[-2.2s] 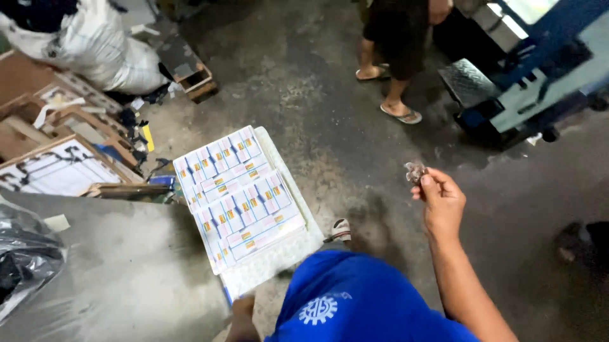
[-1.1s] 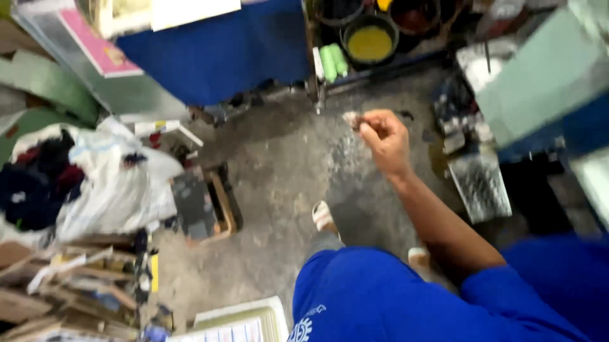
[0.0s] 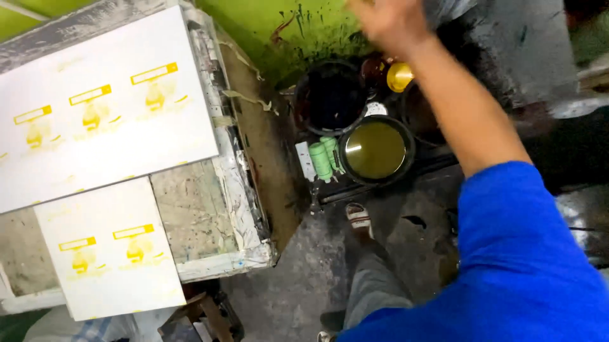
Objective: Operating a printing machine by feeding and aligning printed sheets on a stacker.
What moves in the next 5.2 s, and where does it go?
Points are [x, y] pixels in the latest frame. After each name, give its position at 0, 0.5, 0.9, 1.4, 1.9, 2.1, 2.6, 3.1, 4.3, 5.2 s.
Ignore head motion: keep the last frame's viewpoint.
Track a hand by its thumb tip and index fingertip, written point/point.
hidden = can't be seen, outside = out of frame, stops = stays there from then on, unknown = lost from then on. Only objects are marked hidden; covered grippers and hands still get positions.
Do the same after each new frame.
right hand: [351, 33]/[341, 23] [335, 269]/[341, 256] outside outside outside outside outside outside outside outside

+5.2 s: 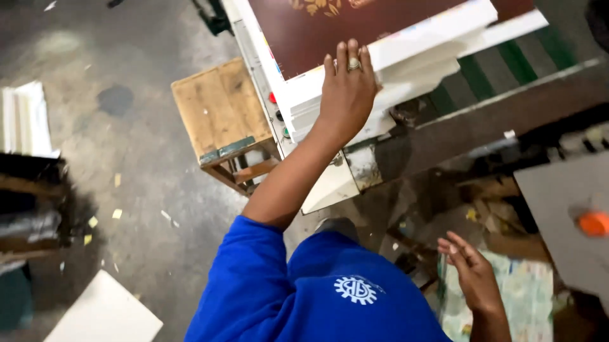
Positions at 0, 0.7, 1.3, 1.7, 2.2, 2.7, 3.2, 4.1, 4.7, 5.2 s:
maroon and gold printed sheet: [357, 24] outside outside outside outside outside outside outside outside outside
left hand: [380, 86]/[356, 48] [406, 66]/[405, 51] [296, 179]/[283, 179] [279, 162]/[268, 169] [281, 163]/[273, 164] [282, 163]/[275, 167] [281, 164]/[270, 167] stops
right hand: [452, 243]/[449, 232] [496, 78]/[479, 57] [570, 29]/[559, 37] [580, 68]/[575, 66] outside outside outside [580, 75]/[577, 71] [567, 77]/[565, 77] [568, 76]/[565, 74]

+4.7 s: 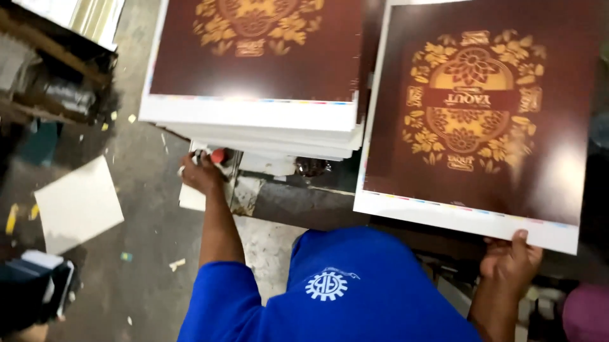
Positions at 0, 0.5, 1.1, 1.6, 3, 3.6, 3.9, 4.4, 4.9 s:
maroon and gold printed sheet: [471, 100] [505, 96] [503, 105] [504, 113] [515, 40] [515, 40] hidden hidden hidden
maroon and gold printed sheet: [257, 24] [257, 24] [257, 24] [257, 24] outside [345, 30] [409, 43] [452, 103] [472, 100]
black control knob: [198, 156] [200, 155] [200, 156] [200, 156] hidden [204, 167] [202, 160] [200, 154] [197, 154]
left hand: [204, 155]/[194, 156] [202, 156]/[193, 153] [203, 156]/[195, 155] [204, 156]/[196, 153] [292, 136]/[278, 91] [400, 197]/[397, 162] [233, 146]/[211, 132] [201, 157]/[188, 161] [201, 152]/[194, 159]
right hand: [523, 229]/[524, 228] [523, 229]/[523, 224] [524, 231]/[525, 227] [526, 231]/[527, 225] [485, 179]/[476, 175] [422, 178]/[420, 155] [505, 198]/[508, 191] [538, 227]/[539, 211] [513, 239]/[520, 233]

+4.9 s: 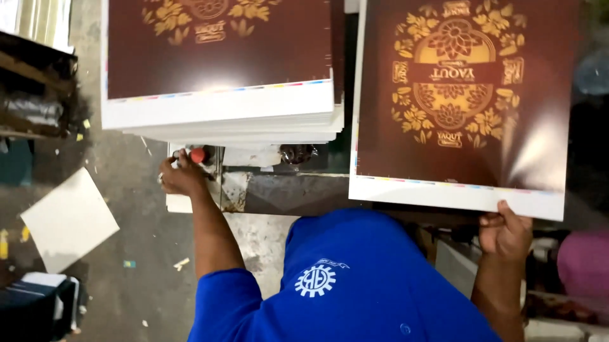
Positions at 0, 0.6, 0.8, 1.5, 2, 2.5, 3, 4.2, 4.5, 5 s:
maroon and gold printed sheet: [454, 74] [472, 76] [478, 71] outside outside hidden hidden hidden hidden hidden
maroon and gold printed sheet: [214, 24] [214, 24] [214, 24] outside outside outside [444, 64] [427, 48] [426, 5] outside
left hand: [182, 152]/[176, 161] [178, 154]/[171, 158] [136, 172]/[128, 177] [277, 128]/[235, 78] [291, 116]/[285, 90] [238, 157]/[209, 139] [172, 159]/[160, 163] [127, 158]/[95, 161] [242, 122]/[201, 77] [245, 111]/[234, 84]
right hand: [502, 201]/[508, 195] [498, 195]/[503, 191] [491, 185]/[495, 177] [474, 142]/[475, 134] [409, 149]/[403, 132] [469, 154]/[474, 136] [524, 185]/[525, 176] [473, 157]/[476, 150] [471, 103]/[464, 102] [444, 145]/[439, 134]

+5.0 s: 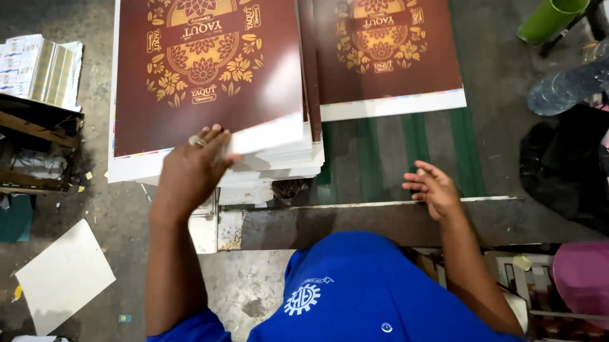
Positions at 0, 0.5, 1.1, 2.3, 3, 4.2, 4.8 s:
maroon and gold printed sheet: [204, 38] [277, 43] [410, 79] [391, 42] stops
maroon and gold printed sheet: hidden [148, 56] [209, 36] [230, 42] [357, 75] [386, 105] [387, 64]
maroon and gold printed sheet: hidden hidden hidden [125, 99] [183, 51] [202, 69] [214, 67]
left hand: [236, 155]/[225, 133] [346, 179]/[331, 153] [259, 162]/[223, 125] [285, 160]/[272, 143] [250, 157]/[215, 121] [232, 145]/[217, 126] [273, 167]/[250, 142]
right hand: [422, 171]/[417, 161] [364, 173]/[359, 155] [484, 203]/[486, 197] [408, 169]/[404, 159] [456, 187]/[459, 177] [440, 191]/[442, 183] [400, 180]/[398, 166]

